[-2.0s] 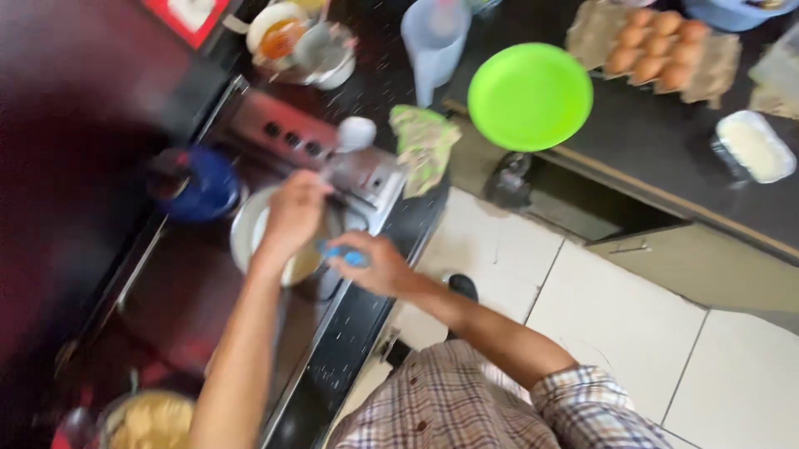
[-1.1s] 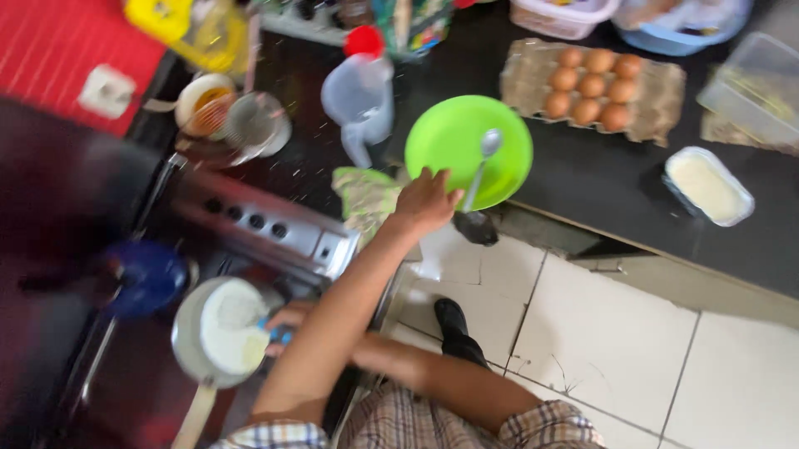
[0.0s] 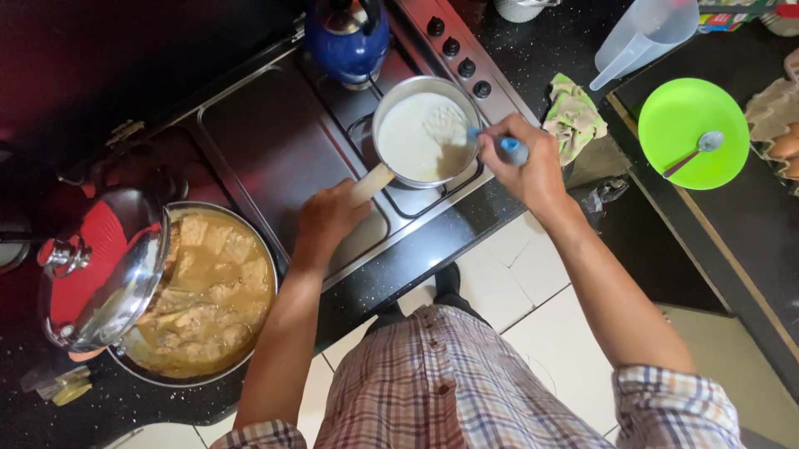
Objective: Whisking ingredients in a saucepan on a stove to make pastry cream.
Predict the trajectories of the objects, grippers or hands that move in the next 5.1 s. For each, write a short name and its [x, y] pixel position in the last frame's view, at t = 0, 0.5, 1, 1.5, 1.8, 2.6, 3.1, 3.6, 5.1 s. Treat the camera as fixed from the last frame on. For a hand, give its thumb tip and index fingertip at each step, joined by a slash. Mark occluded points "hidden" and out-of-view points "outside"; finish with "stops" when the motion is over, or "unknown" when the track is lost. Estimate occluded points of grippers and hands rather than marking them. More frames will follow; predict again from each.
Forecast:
wire whisk with blue and grey handle: [473, 133] [446, 143] [460, 113] [439, 141] [463, 113] [465, 118] [444, 132] [474, 109] [465, 170]
right hand: [478, 141]/[487, 136] [450, 123]/[456, 121] [457, 107]/[471, 98] [441, 125]/[445, 122] [459, 114]/[467, 101] [462, 121]/[467, 108] [444, 113]/[447, 113] [491, 114]/[480, 102] [479, 167]/[484, 167]

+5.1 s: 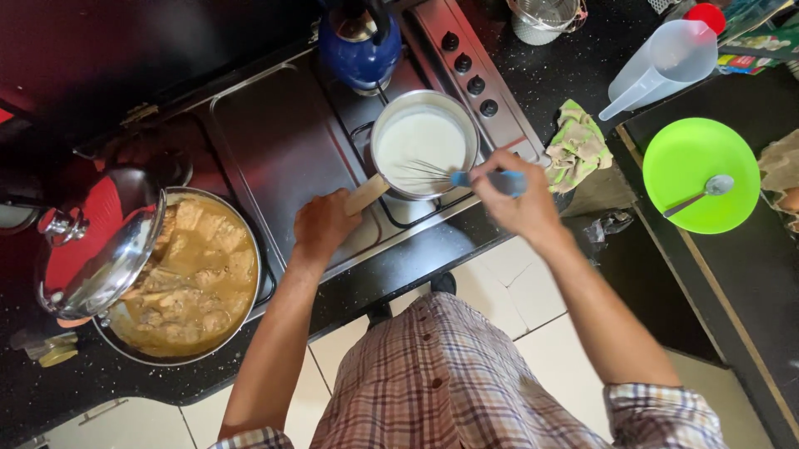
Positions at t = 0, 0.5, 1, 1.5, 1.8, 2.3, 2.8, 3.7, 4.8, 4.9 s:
wire whisk with blue and grey handle: [459, 178] [435, 133] [459, 115] [441, 146] [443, 114] [473, 130] [458, 140] [481, 123] [445, 139] [452, 126]
right hand: [474, 177]/[478, 177] [437, 131]/[452, 128] [454, 109]/[468, 103] [436, 128]/[450, 125] [438, 118]/[455, 106] [477, 110]/[487, 111] [475, 115]/[477, 122] [485, 106]/[502, 116] [433, 121]/[449, 118] [440, 109]/[457, 103]

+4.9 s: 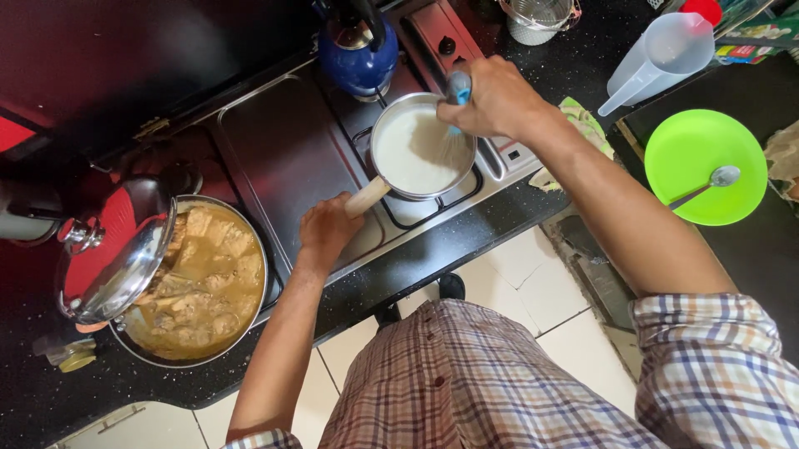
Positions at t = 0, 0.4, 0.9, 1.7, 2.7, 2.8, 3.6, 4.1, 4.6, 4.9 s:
wire whisk with blue and grey handle: [454, 127] [436, 135] [437, 111] [464, 165] [474, 153] [477, 133] [453, 114] [437, 143] [418, 124] [450, 126]
right hand: [442, 111]/[458, 105] [437, 115]/[443, 112] [442, 106]/[452, 97] [483, 169]/[490, 169] [480, 141]/[490, 142] [478, 129]/[492, 131] [448, 92]/[460, 87] [426, 121]/[438, 120] [423, 108]/[425, 106] [438, 111]/[452, 105]

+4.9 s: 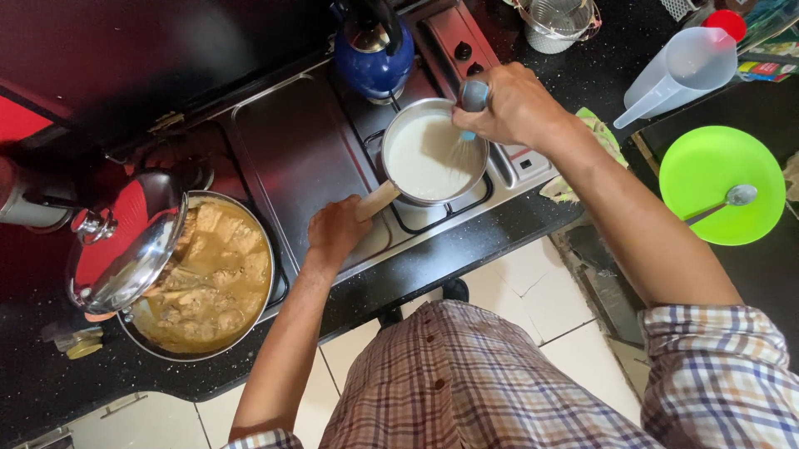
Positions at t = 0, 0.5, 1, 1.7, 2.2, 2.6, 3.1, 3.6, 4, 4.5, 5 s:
wire whisk with blue and grey handle: [467, 132] [456, 140] [436, 137] [435, 141] [429, 128] [466, 129] [442, 142] [439, 126] [468, 137] [456, 141] [438, 131]
right hand: [455, 116]/[469, 111] [449, 122]/[453, 118] [440, 125]/[440, 121] [432, 126]/[435, 123] [431, 121]/[436, 118] [457, 112]/[471, 107] [442, 123]/[449, 126] [442, 118]/[447, 117] [456, 122]/[466, 119] [451, 123]/[455, 120] [440, 114]/[442, 113]

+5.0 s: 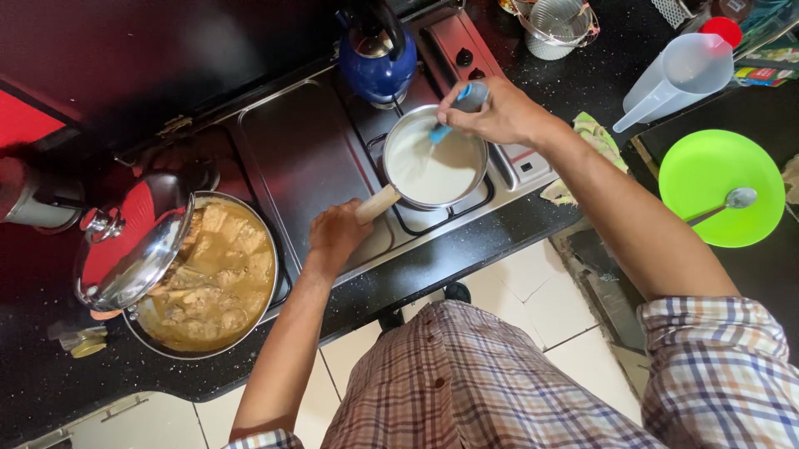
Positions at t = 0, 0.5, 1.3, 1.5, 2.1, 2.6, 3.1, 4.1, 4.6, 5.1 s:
wire whisk with blue and grey handle: [439, 133] [446, 117] [433, 127] [454, 142] [443, 148] [432, 137] [441, 124] [469, 137] [462, 152] [447, 154]
right hand: [441, 117]/[443, 115] [444, 115]/[452, 110] [433, 124]/[437, 116] [449, 126]/[447, 122] [442, 134]/[440, 129] [435, 134]/[436, 128] [437, 126]/[445, 116] [457, 124]/[459, 116] [453, 142]/[451, 135] [442, 144]/[441, 138]

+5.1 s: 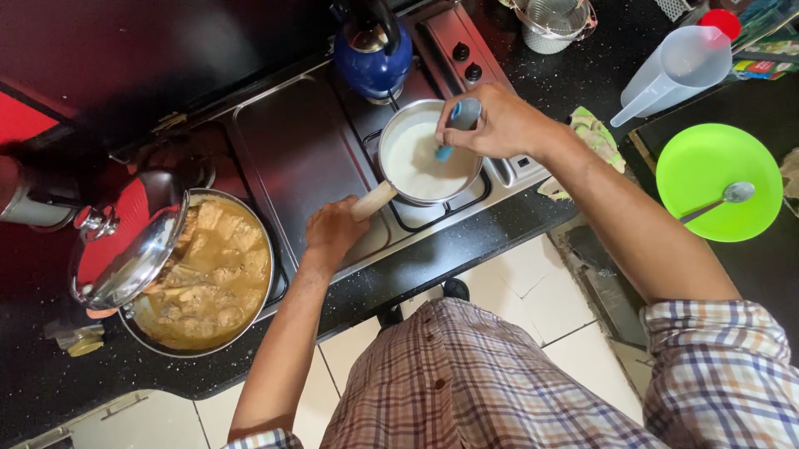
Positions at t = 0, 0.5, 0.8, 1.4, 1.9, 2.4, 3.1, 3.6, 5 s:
wire whisk with blue and grey handle: [444, 151] [432, 148] [453, 124] [454, 122] [464, 142] [463, 148] [464, 126] [465, 147] [445, 115]
right hand: [440, 140]/[439, 135] [434, 140]/[434, 132] [452, 126]/[455, 118] [455, 123]/[458, 117] [459, 132]/[461, 125] [454, 133]/[453, 126] [466, 121]/[467, 117] [457, 136]/[454, 129] [445, 116]/[451, 106]

